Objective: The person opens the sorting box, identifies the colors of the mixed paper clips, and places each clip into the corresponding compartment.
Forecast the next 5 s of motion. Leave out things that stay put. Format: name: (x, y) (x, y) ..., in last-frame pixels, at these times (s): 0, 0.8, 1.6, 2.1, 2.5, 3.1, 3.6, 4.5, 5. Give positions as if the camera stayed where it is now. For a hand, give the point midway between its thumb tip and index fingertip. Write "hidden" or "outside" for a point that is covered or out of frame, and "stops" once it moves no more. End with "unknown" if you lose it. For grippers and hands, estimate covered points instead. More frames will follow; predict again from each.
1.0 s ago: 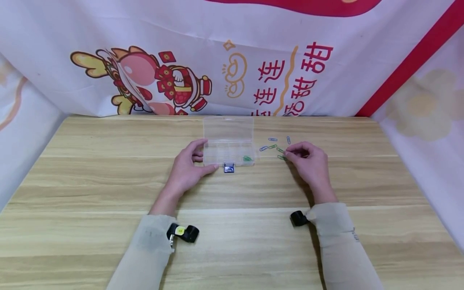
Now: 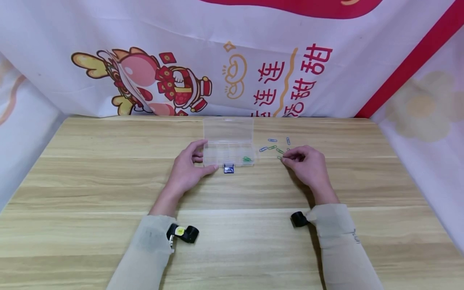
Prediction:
green paper clip: (280, 158) (279, 155) (258, 155) (249, 156) (249, 158) (248, 158) (248, 158) hidden hidden
right hand: (281, 157) (280, 153) (259, 154) (251, 155) (250, 156) (250, 157) (250, 157) (291, 147) (292, 149)

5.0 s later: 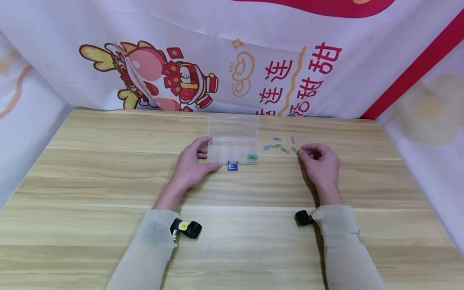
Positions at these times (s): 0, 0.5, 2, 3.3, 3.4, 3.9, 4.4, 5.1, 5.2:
green paper clip: (294, 150) (295, 150) (293, 151) (288, 142) (280, 144) (255, 152) (254, 155) hidden hidden
right hand: (297, 149) (295, 151) (296, 153) (288, 142) (281, 144) (257, 151) (255, 151) (278, 148) (284, 148)

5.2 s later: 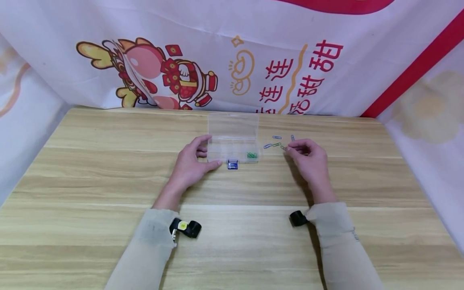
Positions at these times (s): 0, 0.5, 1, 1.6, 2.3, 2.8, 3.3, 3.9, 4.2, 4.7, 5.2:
green paper clip: (283, 148) (283, 148) (283, 148) (283, 148) (284, 140) (269, 144) (254, 151) (254, 153) (254, 155) hidden hidden
right hand: (284, 147) (286, 148) (284, 149) (284, 150) (285, 141) (270, 146) (255, 152) (255, 153) (255, 154) (264, 150) (278, 145)

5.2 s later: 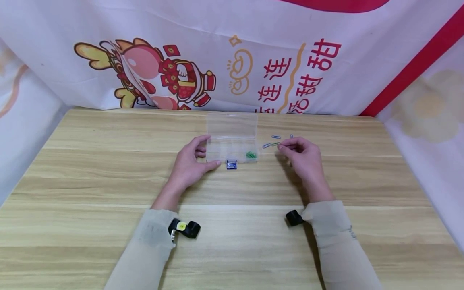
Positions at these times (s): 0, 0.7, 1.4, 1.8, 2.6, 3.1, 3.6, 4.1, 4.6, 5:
blue paper clip: (266, 146) (266, 146) (266, 146) (267, 144) (264, 138) (254, 141) (252, 142) (248, 147) stops
right hand: (277, 145) (267, 143) (267, 147) (267, 144) (265, 139) (256, 142) (253, 143) (275, 136) stops

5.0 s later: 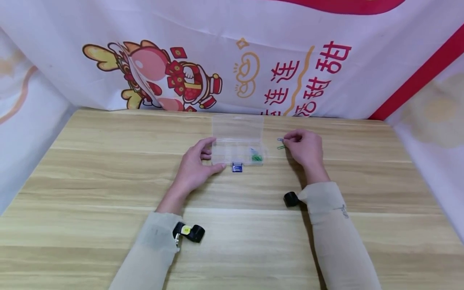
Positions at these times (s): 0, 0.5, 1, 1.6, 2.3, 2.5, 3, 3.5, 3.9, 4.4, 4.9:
blue paper clip: (281, 139) (281, 139) (284, 140) (278, 142) (267, 144) (264, 145) (258, 146) stops
right hand: (282, 139) (282, 140) (283, 142) (279, 144) (267, 145) (265, 145) (261, 146) (276, 142) (305, 140) (298, 143) (297, 144)

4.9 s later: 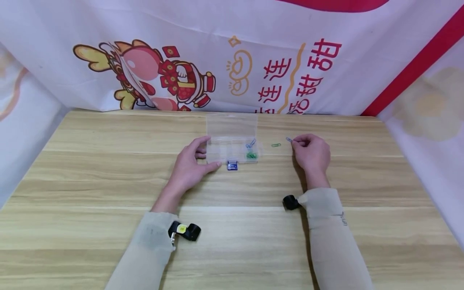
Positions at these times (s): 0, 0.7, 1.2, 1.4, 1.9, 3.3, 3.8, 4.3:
blue paper clip: (289, 139) (291, 138) (290, 134) (287, 133) (256, 140) (249, 145) stops
right hand: (291, 141) (291, 141) (289, 136) (285, 136) (258, 141) (279, 136) (279, 141) (275, 144)

